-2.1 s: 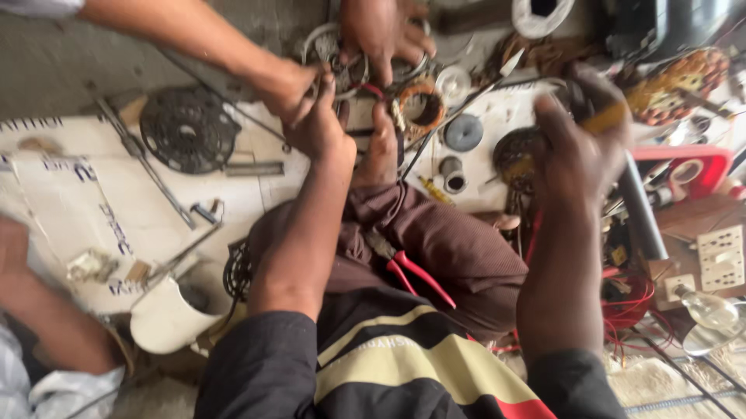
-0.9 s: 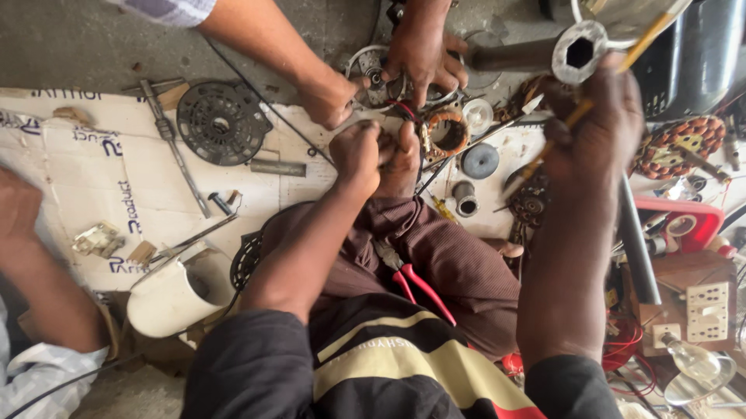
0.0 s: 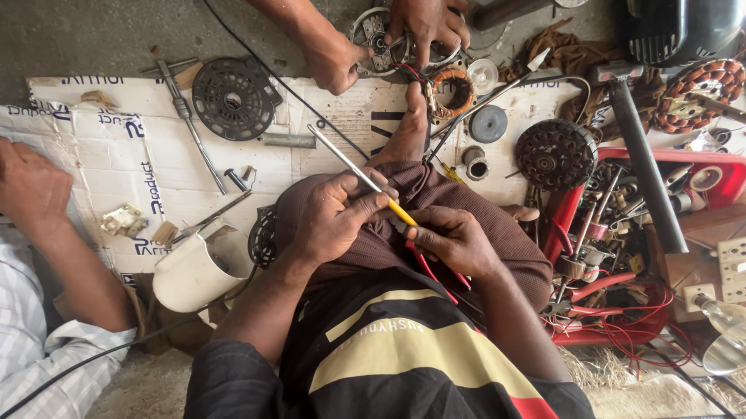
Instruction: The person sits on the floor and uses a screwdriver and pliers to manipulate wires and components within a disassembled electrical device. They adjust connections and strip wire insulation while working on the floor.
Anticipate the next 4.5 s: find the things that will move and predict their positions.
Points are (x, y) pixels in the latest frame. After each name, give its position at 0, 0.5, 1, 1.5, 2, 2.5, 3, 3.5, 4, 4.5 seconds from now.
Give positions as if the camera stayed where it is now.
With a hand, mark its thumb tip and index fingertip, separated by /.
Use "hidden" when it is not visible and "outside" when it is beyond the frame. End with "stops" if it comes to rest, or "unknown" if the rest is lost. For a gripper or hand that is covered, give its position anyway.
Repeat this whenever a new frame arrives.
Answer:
yellow-handled screwdriver: (365, 178) (258, 126) (378, 31) (376, 29) (376, 34) (388, 38) (391, 40) hidden hidden hidden
red-handled pliers: (429, 258) (429, 258) (421, 246) (422, 248) (423, 247) (421, 248) (422, 248) (484, 251) (582, 180) (575, 104)
left hand: (381, 196)/(386, 187) (303, 137)/(304, 125) (375, 3)/(368, 38) (352, 1)/(362, 20) (364, 20)/(359, 37) (374, 17)/(380, 41) (370, 33)/(363, 39) (411, 56)/(409, 50) (436, 57)/(434, 50) (444, 59)/(442, 54)
right hand: (411, 232)/(403, 225) (455, 235)/(455, 228) (421, 269)/(434, 238) (427, 273)/(431, 236) (428, 274)/(432, 235) (427, 275)/(431, 236) (427, 275)/(431, 235) (474, 278)/(468, 226) (550, 232)/(586, 130) (564, 148)/(572, 71)

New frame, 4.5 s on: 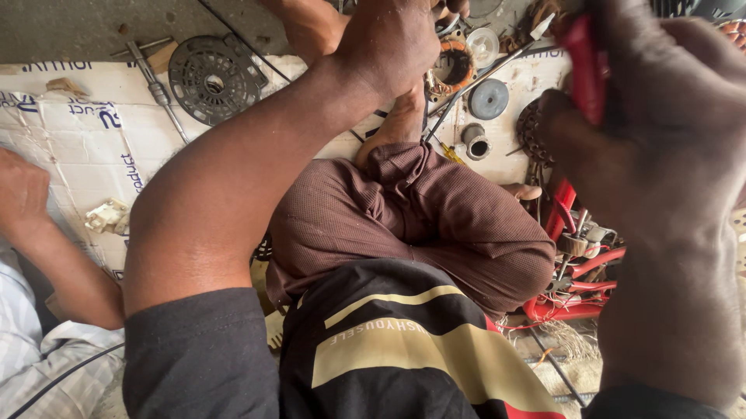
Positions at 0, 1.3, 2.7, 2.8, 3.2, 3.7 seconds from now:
red-handled pliers: (585, 58) (648, 52) (537, 72) (523, 76) (529, 72) (635, 51)
right hand: (574, 106)/(585, 17) (577, 97)/(586, 57) (533, 119)/(550, 30) (531, 114)/(538, 28) (543, 112)/(553, 29) (559, 93)/(562, 53)

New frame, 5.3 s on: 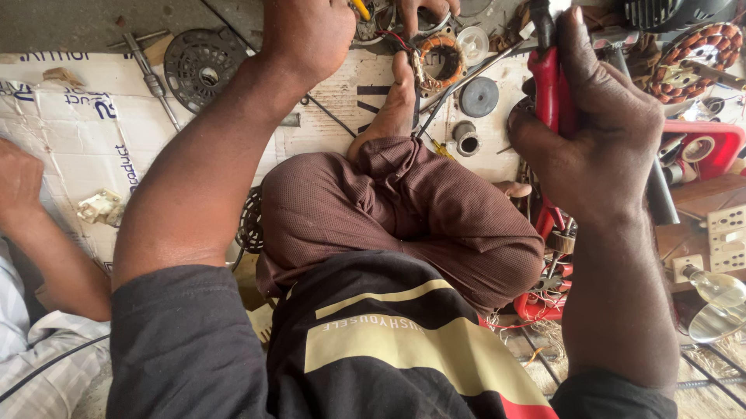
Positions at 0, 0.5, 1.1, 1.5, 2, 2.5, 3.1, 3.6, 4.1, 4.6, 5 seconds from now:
red-handled pliers: (550, 76) (544, 76) (536, 79) (520, 82) (511, 83) (495, 85) (483, 77) (527, 75) (543, 75) (517, 74) (513, 77)
left hand: outside/(339, 5) (353, 12)/(352, 16) (361, 13)/(363, 18) (408, 40)/(407, 35) (403, 37)/(409, 32) (405, 27)/(419, 17) (416, 10)/(425, 7) outside/(394, 7) outside (412, 28)/(409, 39) (412, 24)/(410, 36)
right hand: (525, 116)/(567, 22) (524, 122)/(563, 26) (521, 130)/(554, 28) (508, 126)/(535, 28) (504, 127)/(522, 30) (498, 115)/(506, 23) (490, 103)/(498, 5) (526, 118)/(546, 24) (535, 122)/(565, 21) (516, 122)/(532, 19) (518, 123)/(529, 27)

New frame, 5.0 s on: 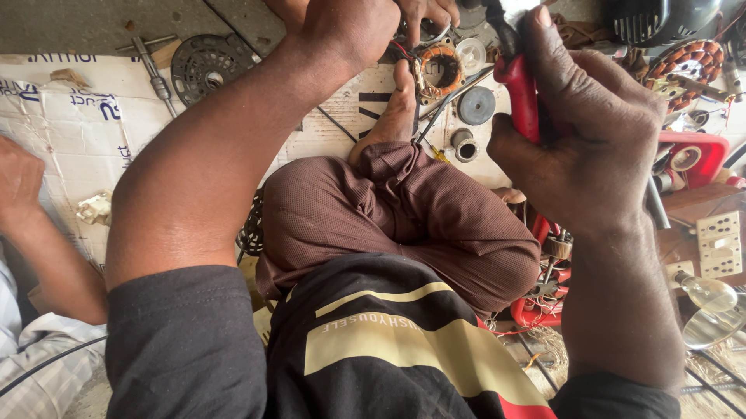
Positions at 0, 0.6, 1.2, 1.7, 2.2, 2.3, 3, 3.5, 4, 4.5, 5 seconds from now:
red-handled pliers: (520, 79) (516, 61) (532, 60) (534, 66) (519, 71) (514, 73) (507, 76) (512, 41) (456, 31) (502, 26) (502, 46)
left hand: (417, 34)/(415, 46) (431, 27)/(431, 43) (429, 16)/(432, 39) (414, 36)/(412, 46) (427, 44)/(425, 45) (429, 43)/(426, 44) (427, 42)/(421, 45) (429, 35)/(420, 41) (422, 28)/(420, 31) (428, 48)/(426, 38) (421, 70)/(426, 40)
right hand: (523, 124)/(536, 32) (508, 91)/outside (541, 117)/(562, 17) (533, 112)/(557, 18) (520, 110)/(534, 23) (515, 108)/(527, 24) (510, 108)/(516, 25) (504, 79)/(487, 11) (488, 57)/(469, 13) (524, 62)/outside (526, 95)/outside

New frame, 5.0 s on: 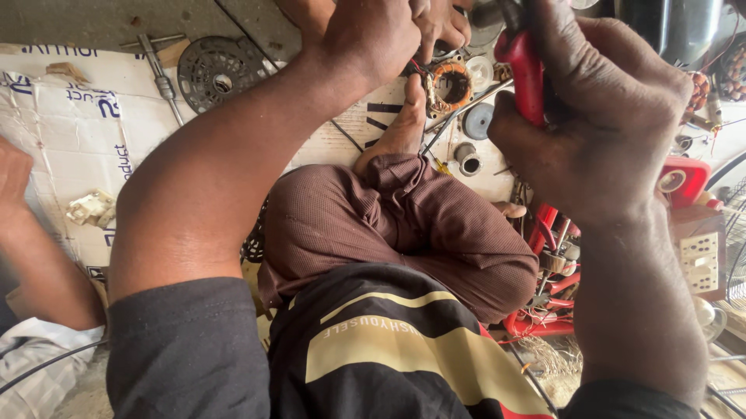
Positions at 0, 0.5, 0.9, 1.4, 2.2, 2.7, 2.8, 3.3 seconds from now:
red-handled pliers: (527, 64) (549, 78) (540, 80) (578, 65) (594, 56) (550, 80) (535, 77) (495, 33)
left hand: (431, 78)/(437, 49) (439, 66)/(439, 45) (433, 73)/(432, 50) (455, 70)/(451, 50) (458, 65)/(453, 49) (439, 60)/(435, 47) (438, 59)/(434, 46) (441, 54)/(436, 45)
right hand: (544, 112)/(540, 19) (557, 123)/(575, 38) (555, 124)/(564, 38) (530, 113)/(530, 10) (546, 94)/outside (548, 120)/(565, 31) (538, 114)/(546, 28) (520, 77)/(512, 29)

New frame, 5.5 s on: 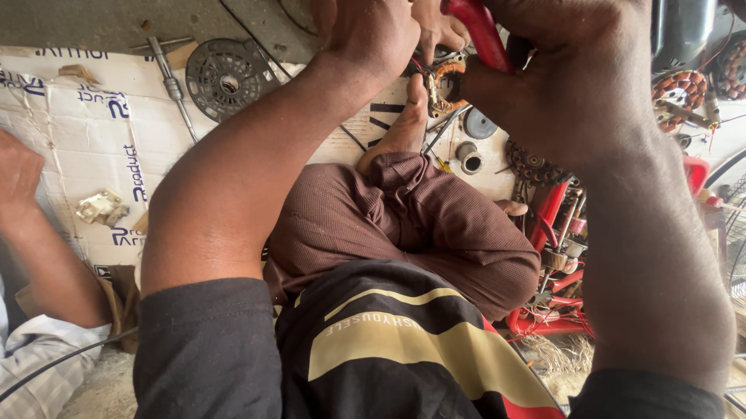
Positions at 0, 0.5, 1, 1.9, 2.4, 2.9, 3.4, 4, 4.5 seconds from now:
red-handled pliers: (480, 26) (485, 18) (492, 24) (478, 42) (470, 45) (482, 47) (555, 99) (534, 106) (504, 101)
right hand: (486, 67)/(476, 34) (511, 53)/(502, 41) (513, 64)/(489, 4) (489, 78)/(470, 2) (480, 74)/(461, 6) (482, 82)/outside (540, 139)/(562, 42) (529, 140)/(537, 57) (505, 132)/(507, 54)

